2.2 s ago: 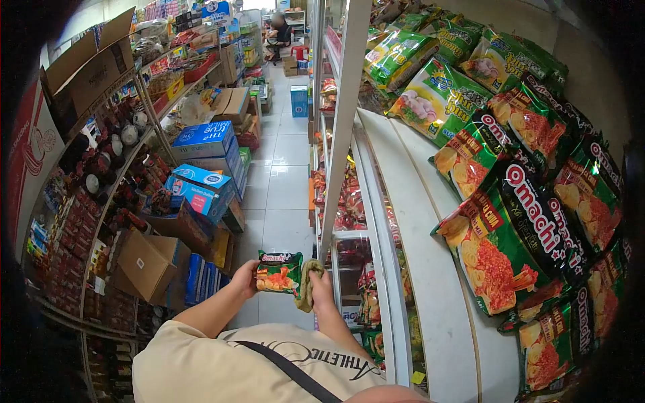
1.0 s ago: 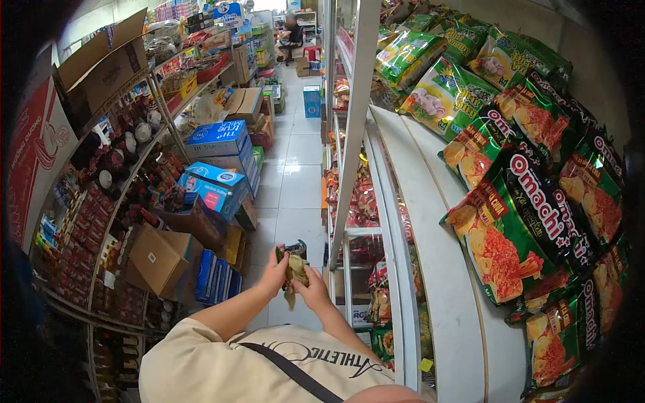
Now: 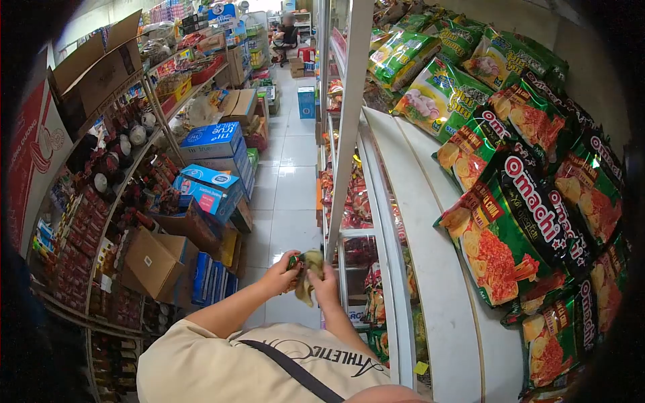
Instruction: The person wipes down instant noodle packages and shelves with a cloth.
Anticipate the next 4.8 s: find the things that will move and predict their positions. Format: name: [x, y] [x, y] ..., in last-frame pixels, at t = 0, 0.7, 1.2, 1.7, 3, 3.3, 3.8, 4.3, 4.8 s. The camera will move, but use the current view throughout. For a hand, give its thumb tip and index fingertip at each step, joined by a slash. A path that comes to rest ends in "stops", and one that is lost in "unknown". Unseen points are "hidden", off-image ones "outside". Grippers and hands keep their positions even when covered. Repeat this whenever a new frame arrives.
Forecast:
olive green cloth: [310, 274] [298, 280] [310, 275] [320, 275] [303, 269] [333, 263] [301, 266] [317, 254] [334, 249]
dark green Omachi noodle packet: [296, 264] [300, 259] [296, 267] [302, 271] [304, 250] [311, 270] [284, 273] [297, 269] [304, 255]
left hand: [298, 268]/[299, 256] [294, 261]/[293, 247] [289, 256]/[292, 250] [296, 260]/[299, 252] [298, 252]/[301, 241] [305, 266]/[311, 256] [277, 265]/[280, 260] [287, 257]/[291, 250] [288, 239]/[294, 237]
right hand: [308, 272]/[314, 261] [302, 275]/[307, 260] [311, 274]/[316, 260] [319, 271]/[328, 260] [298, 282]/[304, 267] [323, 268]/[331, 264] [285, 285]/[293, 264] [312, 271]/[317, 253] [324, 266]/[329, 254]

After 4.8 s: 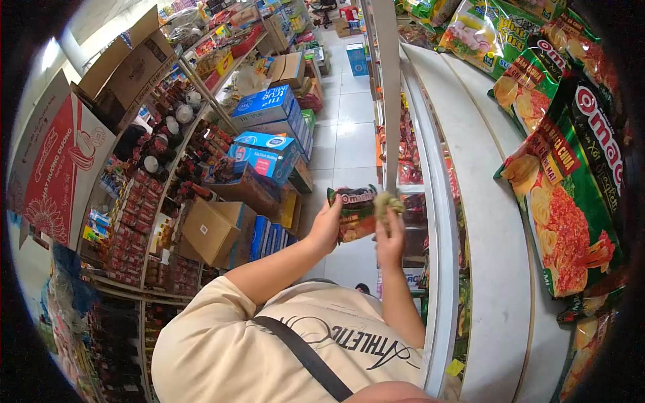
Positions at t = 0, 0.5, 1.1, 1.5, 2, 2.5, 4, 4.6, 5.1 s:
olive green cloth: [388, 207] [389, 243] [388, 242] [394, 210] [369, 224] [362, 225] [369, 218] [390, 213] [389, 213]
dark green Omachi noodle packet: [356, 213] [393, 207] [391, 202] [371, 202] [356, 226] hidden [353, 234] [315, 54] [494, 36]
left hand: [337, 195]/[346, 193] [361, 217]/[366, 208] [360, 203]/[368, 204] [356, 215]/[357, 210] [352, 228]/[355, 223] [354, 228]/[358, 224] [363, 233]/[365, 226] [299, 74]/[290, 53] [457, 20]/[453, 6]
right hand: [377, 225]/[383, 211] [415, 218]/[402, 210] [412, 219]/[402, 209] [393, 221]/[398, 203] [371, 232]/[380, 212] [363, 239]/[368, 208] [367, 228]/[379, 213] [386, 219]/[395, 210] [385, 218]/[391, 210]

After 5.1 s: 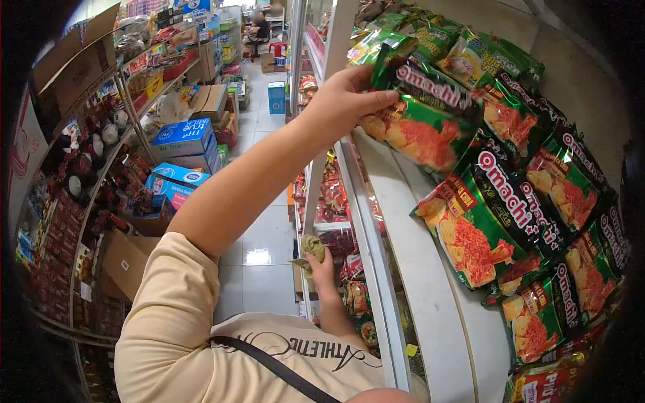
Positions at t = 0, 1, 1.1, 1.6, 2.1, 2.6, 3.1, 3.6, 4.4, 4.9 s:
olive green cloth: [310, 250] [316, 250] [318, 250] [317, 255] [326, 255] [327, 251] [318, 235] [271, 146] [206, 133] [227, 121]
dark green Omachi noodle packet: [423, 111] [431, 143] [431, 143] [431, 143] [431, 143] [431, 143] [431, 143] [431, 143] hidden hidden
green and yellow noodle packet: [381, 45] [381, 45] [381, 45] [381, 45] [328, 26] [342, 29] [288, 33] [234, 134] [193, 127] [204, 124]
left hand: [397, 97]/[395, 81] [310, 90]/[320, 79] [299, 69]/[304, 58] [372, 76]/[374, 54] [309, 46]/[327, 32] [334, 53]/[340, 36] [283, 61]/[290, 41] [220, 155]/[233, 149] [187, 150]/[193, 142] [194, 147]/[200, 138]
right hand: [307, 254]/[311, 246] [314, 250]/[320, 242] [316, 250]/[322, 241] [326, 251]/[330, 246] [332, 253]/[344, 248] [332, 247]/[340, 242] [315, 226]/[323, 217] [264, 153]/[281, 139] [208, 138]/[206, 123] [228, 128]/[228, 112]

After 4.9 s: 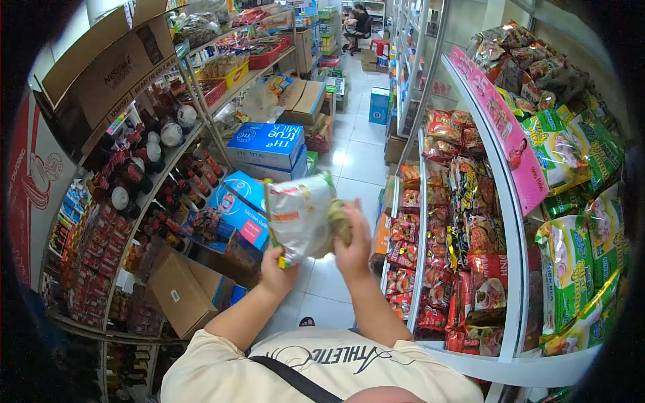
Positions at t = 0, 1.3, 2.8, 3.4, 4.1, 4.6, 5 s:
olive green cloth: [340, 222] [304, 243] [361, 226] [322, 252] [338, 219] [342, 217] [317, 235]
green and yellow noodle packet: [300, 218] [321, 210] [311, 204] [313, 214] [314, 235] [321, 249] [294, 223]
left hand: [280, 247]/[291, 224] [297, 224]/[314, 217] [273, 216]/[308, 205] [315, 233]/[297, 192] [307, 248]/[311, 215] [316, 251]/[326, 234] [287, 222]/[299, 211]
right hand: [340, 229]/[344, 209] [323, 253]/[307, 237] [370, 210]/[365, 198] [307, 244]/[328, 214] [340, 225]/[344, 210] [343, 227]/[348, 211] [325, 238]/[324, 222]

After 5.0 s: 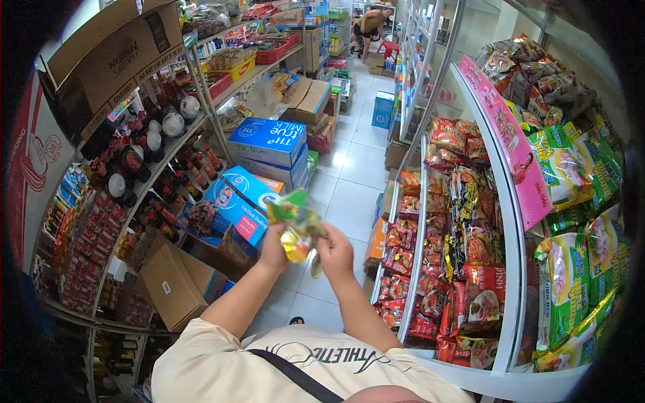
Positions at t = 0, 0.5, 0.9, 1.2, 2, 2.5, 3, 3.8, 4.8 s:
olive green cloth: [314, 237] [315, 229] [349, 229] [312, 248] [352, 222] hidden hidden [279, 207] [249, 197]
green and yellow noodle packet: [292, 224] [298, 224] [322, 244] [292, 221] [310, 254] [313, 240] [309, 242] [569, 203] [593, 270]
left hand: [285, 222]/[298, 211] [285, 216]/[301, 205] [308, 239]/[322, 229] [285, 219]/[298, 211] [282, 246]/[308, 228] [286, 222]/[316, 225] [282, 223]/[306, 224] [280, 185]/[278, 187] [245, 198]/[253, 193]
right hand: [323, 240]/[323, 224] [322, 240]/[322, 223] [347, 228]/[353, 214] [312, 246]/[316, 230] [354, 229]/[358, 216] [347, 231]/[340, 212] [324, 232]/[336, 212] unknown

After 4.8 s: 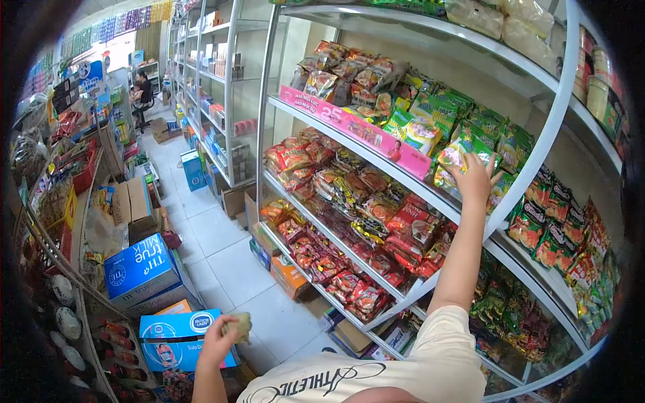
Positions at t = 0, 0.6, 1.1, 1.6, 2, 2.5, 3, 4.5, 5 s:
olive green cloth: [238, 327] [307, 385] [347, 375] [336, 368] [400, 353] [434, 350] [434, 338] [420, 353] [413, 346]
left hand: [239, 331]/[235, 322] outside [327, 399]/[334, 388] [325, 386]/[334, 374] [382, 351]/[385, 341] [429, 347]/[427, 342] [429, 332]/[428, 328] [417, 363]/[418, 356] [412, 356]/[411, 349]
right hand: [458, 166]/[466, 156] [466, 174]/[471, 160] [489, 203]/[506, 188] [492, 207]/[505, 196] [534, 233]/[551, 214] unknown

